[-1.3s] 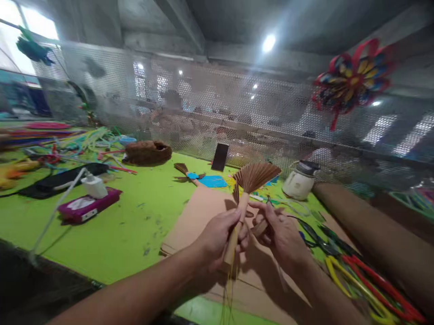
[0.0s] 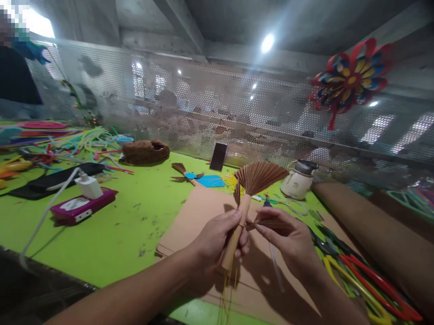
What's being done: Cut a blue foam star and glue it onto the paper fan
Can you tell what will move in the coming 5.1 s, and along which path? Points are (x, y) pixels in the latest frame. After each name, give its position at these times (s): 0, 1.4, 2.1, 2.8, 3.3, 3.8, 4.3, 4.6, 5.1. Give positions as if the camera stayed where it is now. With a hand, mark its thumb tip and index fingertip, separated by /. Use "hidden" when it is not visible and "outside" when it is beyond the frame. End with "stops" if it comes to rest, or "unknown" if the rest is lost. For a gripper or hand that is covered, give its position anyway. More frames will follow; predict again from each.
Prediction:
brown pleated paper fan with handle and yellow strings: (247, 198) (255, 201) (261, 208) (260, 209) (262, 210) stops
left hand: (241, 212)/(249, 223) (248, 217)/(254, 231) (253, 225)/(262, 236) (253, 226)/(259, 239) stops
right hand: (259, 228)/(258, 217) (269, 226)/(265, 220) (269, 226)/(268, 227) (269, 225)/(268, 226) (268, 224)/(269, 224) (266, 226)/(268, 226) stops

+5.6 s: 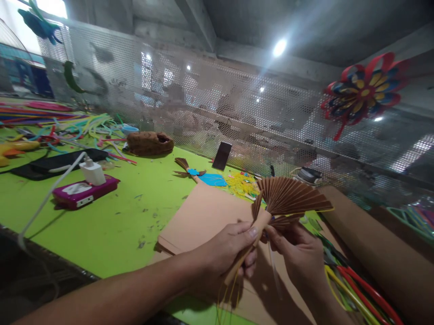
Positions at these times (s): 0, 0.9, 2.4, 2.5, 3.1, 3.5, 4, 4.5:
brown pleated paper fan with handle and yellow strings: (267, 213) (265, 209) (251, 196) (250, 197) (247, 194) (248, 194) (248, 197) (237, 192)
left hand: (260, 230)/(261, 245) (258, 225)/(260, 241) (251, 220)/(251, 228) (249, 219)/(250, 228) (248, 217)/(246, 226) (248, 217)/(249, 221) (249, 218)/(246, 224) (240, 211)/(239, 222)
right hand: (266, 230)/(268, 229) (269, 227)/(267, 231) (252, 242)/(251, 217) (252, 241)/(251, 216) (249, 239)/(244, 218) (246, 240)/(245, 218) (245, 241)/(241, 219) (252, 233)/(248, 223)

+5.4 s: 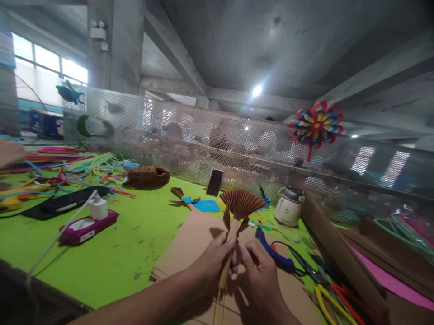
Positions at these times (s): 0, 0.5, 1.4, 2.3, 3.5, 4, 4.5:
brown pleated paper fan with handle and yellow strings: (236, 220) (228, 210) (245, 225) (248, 227) stops
left hand: (238, 240)/(237, 249) (233, 228)/(233, 233) (242, 244)/(247, 255) (245, 249)/(246, 260) (244, 249)/(248, 255) stops
right hand: (241, 249)/(240, 265) (230, 262)/(228, 267) (253, 235)/(250, 234) (255, 235)/(253, 231) (256, 237)/(256, 235) stops

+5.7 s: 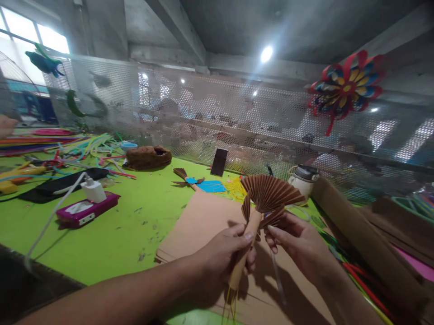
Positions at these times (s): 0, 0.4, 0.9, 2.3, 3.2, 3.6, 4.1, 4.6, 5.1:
brown pleated paper fan with handle and yellow strings: (258, 212) (259, 213) (259, 214) (257, 216) (257, 212) (258, 213) (247, 201) (227, 191) (232, 190)
left hand: (253, 236)/(256, 240) (253, 237)/(260, 244) (255, 239)/(259, 244) (254, 238)/(259, 247) (253, 234)/(259, 245) (256, 237)/(260, 249) (246, 222)/(248, 234) (233, 208)/(234, 212) (235, 206)/(238, 212)
right hand: (269, 228)/(264, 222) (262, 229)/(259, 225) (264, 232)/(264, 231) (260, 230)/(263, 226) (256, 230)/(253, 239) (256, 232)/(247, 238) (260, 228)/(261, 236) (242, 243)/(244, 253) (224, 261)/(223, 261)

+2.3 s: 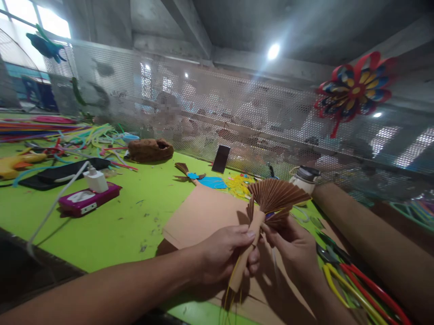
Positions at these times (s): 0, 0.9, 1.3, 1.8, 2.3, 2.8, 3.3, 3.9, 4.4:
brown pleated paper fan with handle and yellow strings: (260, 213) (260, 210) (260, 210) (251, 199) (230, 187) (235, 186) (242, 187) (238, 190) (226, 181)
left hand: (256, 235)/(261, 244) (255, 230)/(261, 242) (259, 234)/(261, 245) (249, 219)/(250, 231) (236, 205)/(236, 209) (238, 203)/(241, 208) (243, 206)/(243, 212) (242, 209)/(243, 214) (230, 196)/(227, 199)
right hand: (263, 227)/(265, 223) (258, 227)/(254, 235) (259, 229)/(249, 235) (262, 225)/(262, 233) (243, 239)/(244, 248) (225, 255)/(224, 256) (228, 251)/(224, 254) (225, 251)/(230, 258) (226, 255)/(232, 270)

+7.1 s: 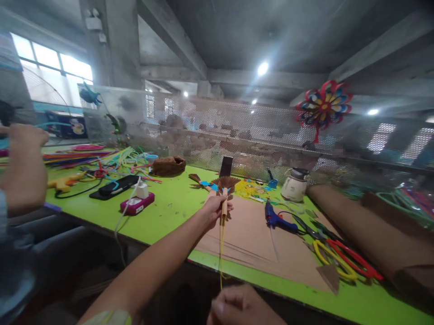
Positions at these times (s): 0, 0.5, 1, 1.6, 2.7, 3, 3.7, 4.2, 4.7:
brown pleated paper fan with handle and yellow strings: (225, 190) (221, 190) (220, 190) (219, 193) (220, 194) (221, 194) (214, 183) (205, 179) (201, 170)
small brown paper scrap: (330, 277) (330, 277) (330, 277) (330, 277) (312, 187) (368, 197) hidden hidden hidden
left hand: (227, 194)/(229, 195) (220, 196)/(222, 196) (222, 198)/(221, 202) (219, 201)/(214, 201) (221, 201)/(213, 202) (221, 202)/(215, 202) (216, 191)/(210, 192) (207, 186)/(202, 188) (202, 176)/(197, 179)
right hand: (212, 305)/outside outside (253, 224)/(255, 231) (253, 226)/(252, 232) (321, 186)/(316, 186) (392, 188)/(375, 194) (318, 210)/(318, 218) (247, 217)/(243, 214) (230, 227)/(227, 225)

